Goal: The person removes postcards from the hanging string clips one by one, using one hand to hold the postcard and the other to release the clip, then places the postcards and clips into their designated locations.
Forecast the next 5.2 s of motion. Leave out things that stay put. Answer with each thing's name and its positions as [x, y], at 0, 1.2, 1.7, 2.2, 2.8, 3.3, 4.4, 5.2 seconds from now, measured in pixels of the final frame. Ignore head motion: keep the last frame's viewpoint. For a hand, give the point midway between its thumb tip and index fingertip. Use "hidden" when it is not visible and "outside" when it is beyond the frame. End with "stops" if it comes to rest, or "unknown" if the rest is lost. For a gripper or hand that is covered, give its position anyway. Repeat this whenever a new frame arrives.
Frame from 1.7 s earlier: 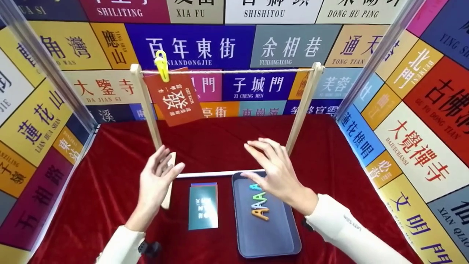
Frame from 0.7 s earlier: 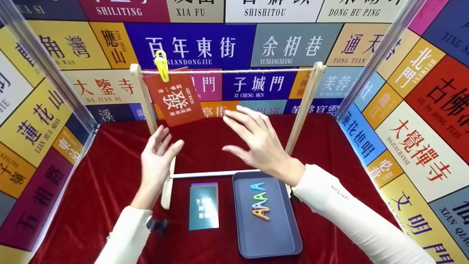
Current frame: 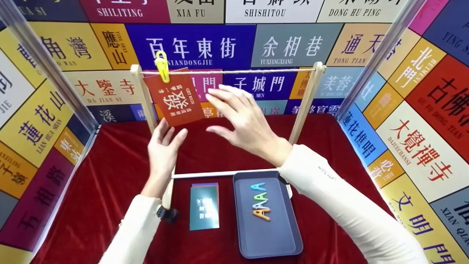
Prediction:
red postcard with white characters: [174, 98] [174, 98] [174, 98] [175, 101] [176, 103] [179, 109] [182, 113] [185, 121]
yellow plastic clip: [162, 67] [162, 67] [162, 67] [162, 66] [163, 68] [167, 60] [177, 64] [189, 74]
left hand: [179, 121] [182, 113] [182, 115] [181, 116] [183, 118] [185, 125] [188, 131] [190, 138]
right hand: [211, 109] [168, 67] [162, 56] [161, 53] [163, 60] [166, 51] [177, 54] [194, 67]

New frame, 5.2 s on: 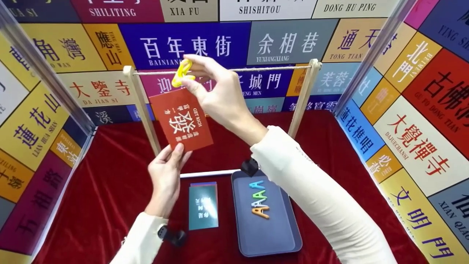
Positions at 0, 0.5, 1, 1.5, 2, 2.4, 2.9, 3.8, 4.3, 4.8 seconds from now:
red postcard with white characters: [181, 121] [182, 127] [181, 134] [180, 139] [186, 146] [186, 152] [189, 158] [187, 170] [189, 176] [192, 182]
yellow plastic clip: [182, 73] [191, 85] [205, 99] [213, 113] [223, 129] [230, 139] [236, 151] [250, 168] [254, 179] [256, 187]
left hand: [186, 138] [186, 145] [184, 152] [184, 158] [189, 163] [187, 170] [191, 173] [188, 184] [189, 191] [190, 197]
right hand: [187, 66] [200, 80] [216, 94] [225, 109] [234, 125] [242, 134] [248, 146] [262, 164] [267, 174] [268, 184]

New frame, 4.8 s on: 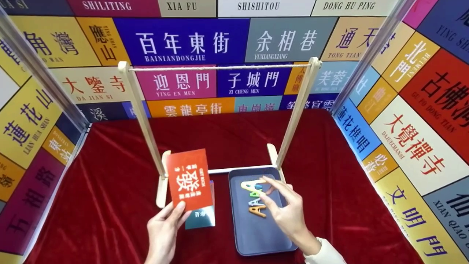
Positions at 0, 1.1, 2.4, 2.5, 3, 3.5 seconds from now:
red postcard with white characters: [189, 181] [198, 196] [199, 207] stops
yellow plastic clip: [254, 186] [257, 208] [260, 220] stops
left hand: [187, 196] [194, 210] [196, 217] stops
right hand: [266, 183] [269, 204] [271, 215] stops

